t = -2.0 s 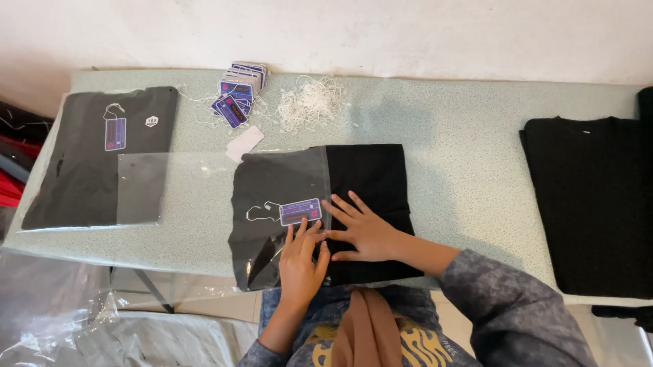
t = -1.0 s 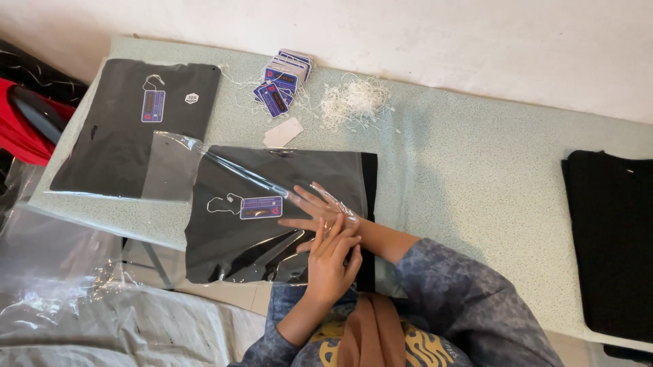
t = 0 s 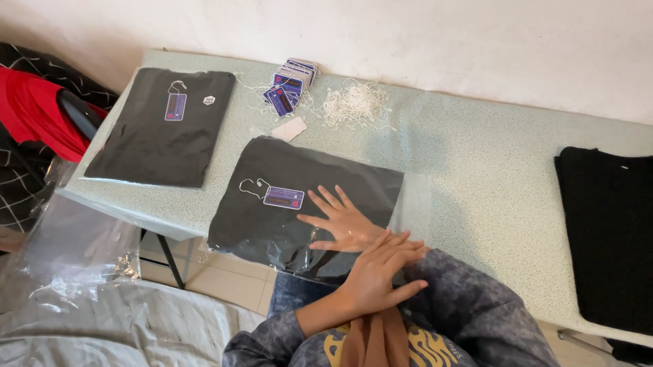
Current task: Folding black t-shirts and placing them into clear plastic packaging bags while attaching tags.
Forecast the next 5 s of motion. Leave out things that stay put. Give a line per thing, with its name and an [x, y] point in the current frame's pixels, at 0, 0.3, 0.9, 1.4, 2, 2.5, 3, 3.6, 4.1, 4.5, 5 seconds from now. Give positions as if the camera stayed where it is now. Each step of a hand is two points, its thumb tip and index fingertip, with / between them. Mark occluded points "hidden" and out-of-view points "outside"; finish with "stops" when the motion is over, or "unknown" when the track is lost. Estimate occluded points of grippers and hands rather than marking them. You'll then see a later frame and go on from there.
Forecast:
folded black t-shirt with purple tag: [304, 211] [306, 211] [309, 215] [507, 183] [431, 167] [428, 174] [424, 178] stops
clear plastic packaging bag: [306, 211] [314, 212] [311, 215] [511, 191] [429, 181] [427, 183] [423, 186] [422, 182] stops
left hand: [424, 283]/[421, 257] [338, 242]/[322, 212] [301, 249]/[286, 220] [311, 239]/[312, 224] [328, 250]/[336, 235] [356, 261]/[366, 235] [347, 253]/[355, 248] [347, 236]/[342, 240] [351, 234]/[341, 236] [403, 259]/[404, 241] [337, 237]/[330, 224]
right hand: [311, 248]/[297, 215] [379, 247]/[369, 215] [351, 187]/[347, 158] [553, 182]/[545, 153] [430, 208]/[417, 179] [415, 274]/[421, 237] [461, 297]/[465, 271] [479, 259]/[481, 262] [455, 248]/[453, 245] [408, 243]/[406, 238] [516, 262]/[508, 256]

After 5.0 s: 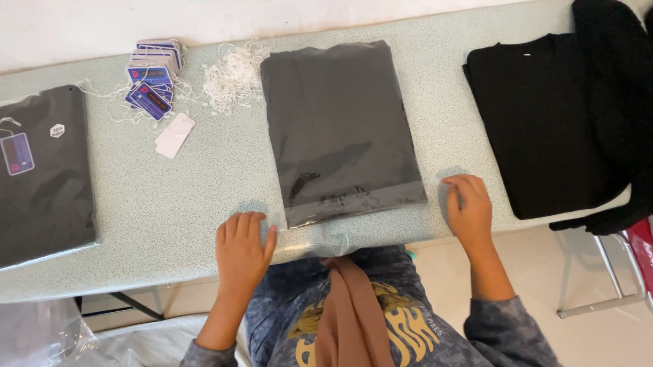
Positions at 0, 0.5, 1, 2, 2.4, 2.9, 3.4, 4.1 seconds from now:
folded black t-shirt with purple tag: [342, 133] [339, 134] [358, 100] [347, 176] [342, 176] [315, 164] [333, 171] [333, 200]
clear plastic packaging bag: [342, 135] [339, 136] [358, 100] [347, 176] [342, 176] [315, 165] [333, 171] [333, 200]
left hand: [274, 228]/[263, 217] [389, 203]/[395, 195] [412, 64]/[410, 71] [263, 219]/[263, 209] [264, 215]/[256, 202] [210, 219]/[198, 188] [240, 226]/[241, 223] [287, 251]/[298, 245]
right hand: [453, 186]/[444, 183] [481, 182]/[479, 176] [470, 184]/[470, 177] [434, 209]/[430, 206] [359, 57]/[363, 50] [385, 35]/[381, 42] [361, 33]/[359, 27] [421, 213]/[404, 216]

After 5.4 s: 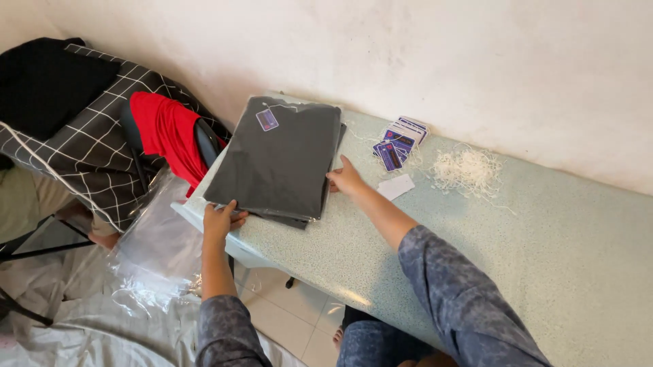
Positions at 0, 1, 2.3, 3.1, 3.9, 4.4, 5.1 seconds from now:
folded black t-shirt with purple tag: [280, 158] [269, 159] [324, 167] stops
clear plastic packaging bag: [280, 158] [269, 159] [324, 167] stops
plain black t-shirt: outside outside [623, 295] [613, 304] [650, 325] [582, 326] [543, 318]
left hand: [236, 200]/[220, 202] [279, 199]/[247, 190] [524, 361]/[532, 324] [518, 362]/[532, 345] [510, 350]/[527, 346] [431, 296]/[432, 270] [394, 251]/[387, 232]
right hand: [323, 174]/[339, 155] outside/[411, 345] [557, 331]/[534, 302] outside outside outside outside

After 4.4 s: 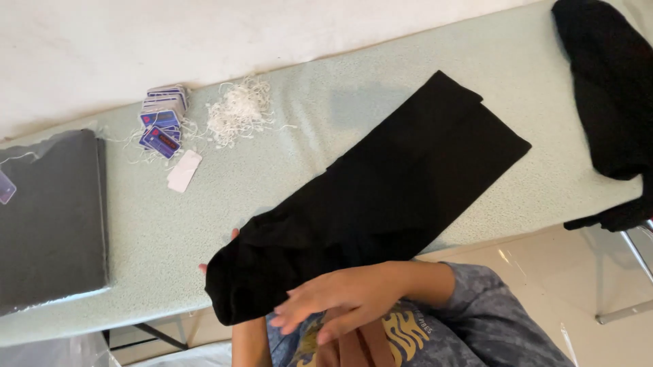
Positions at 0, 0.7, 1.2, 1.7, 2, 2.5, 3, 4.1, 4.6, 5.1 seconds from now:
plain black t-shirt: [372, 199] [344, 211] [350, 208] [342, 186] [331, 184] [330, 212] [326, 230] [331, 180] [339, 180] [336, 154]
left hand: [253, 259]/[256, 228] [207, 240]/[190, 227] [247, 199]/[242, 192] [203, 151]/[189, 130] [291, 267]/[285, 242] [139, 357]/[151, 340] outside/[179, 361] [195, 207]/[188, 201] [242, 185]/[235, 175] [173, 182]/[167, 162]
right hand: [324, 338]/[280, 321] [469, 182]/[479, 174] [485, 138]/[478, 135] [451, 128]/[455, 98] [491, 176]/[488, 155] [552, 218]/[555, 217] [553, 244]/[546, 236] [495, 166]/[505, 155] [445, 150]/[444, 130] [471, 143]/[470, 113]

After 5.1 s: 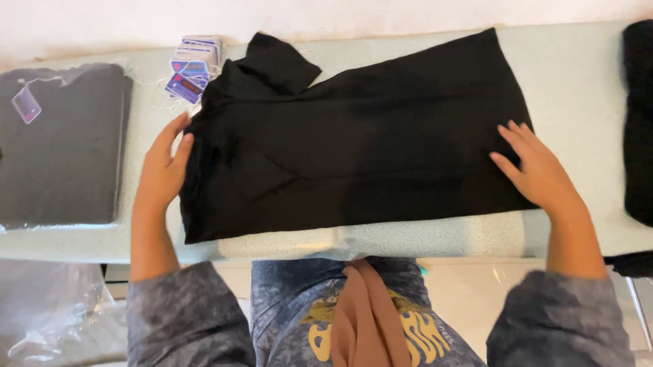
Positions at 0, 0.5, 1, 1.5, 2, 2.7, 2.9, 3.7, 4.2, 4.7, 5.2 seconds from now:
plain black t-shirt: [357, 143] [354, 148] [351, 150] [354, 151] [357, 149] [358, 157] [358, 158] [352, 159] [349, 158] [354, 156] [357, 158]
left hand: [188, 138]/[186, 116] [208, 236]/[196, 231] [195, 247]/[183, 236] [235, 181]/[244, 174] [229, 150]/[212, 119] [190, 243]/[186, 250] [200, 245]/[187, 234] [199, 229]/[171, 220] [236, 167]/[242, 153] [227, 159]/[262, 167] [214, 193]/[207, 172]
right hand: [495, 159]/[501, 128] [508, 189]/[508, 166] [521, 199]/[524, 175] [514, 181]/[512, 170] [512, 174]/[518, 145] [481, 213]/[507, 188] [422, 196]/[431, 166] [244, 120]/[250, 113] [278, 166]/[275, 144] [280, 147]/[289, 134] [293, 224]/[270, 223]

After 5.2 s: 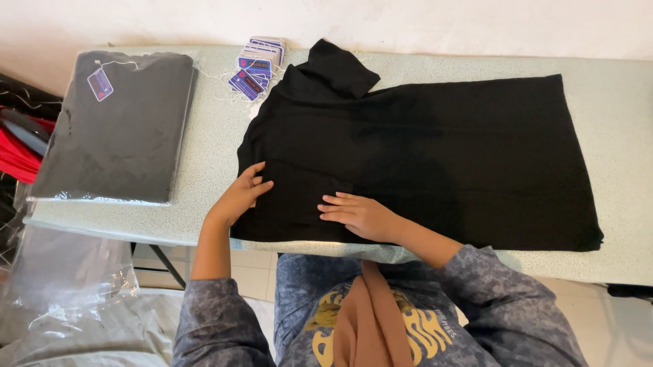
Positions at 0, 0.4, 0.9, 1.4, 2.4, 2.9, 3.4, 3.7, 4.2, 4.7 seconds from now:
plain black t-shirt: [413, 163] [412, 163] [400, 167] [396, 168] [402, 182] [392, 181] [412, 183] [413, 195] [414, 194] [423, 191]
left hand: [272, 183]/[263, 163] [264, 195]/[260, 172] [286, 216]/[267, 188] [252, 224]/[227, 204] [317, 85]/[310, 60] [311, 58]/[299, 52] [288, 111]/[288, 99] [281, 181]/[289, 171] [301, 198]/[301, 185] [311, 140]/[308, 126]
right hand: [342, 221]/[323, 217] [329, 240]/[317, 213] [493, 201]/[508, 178] [560, 213]/[586, 202] [534, 115]/[530, 92] [541, 106]/[543, 102] [589, 135]/[565, 125] [582, 179]/[555, 159] [577, 189]/[571, 165] [484, 177]/[483, 156]

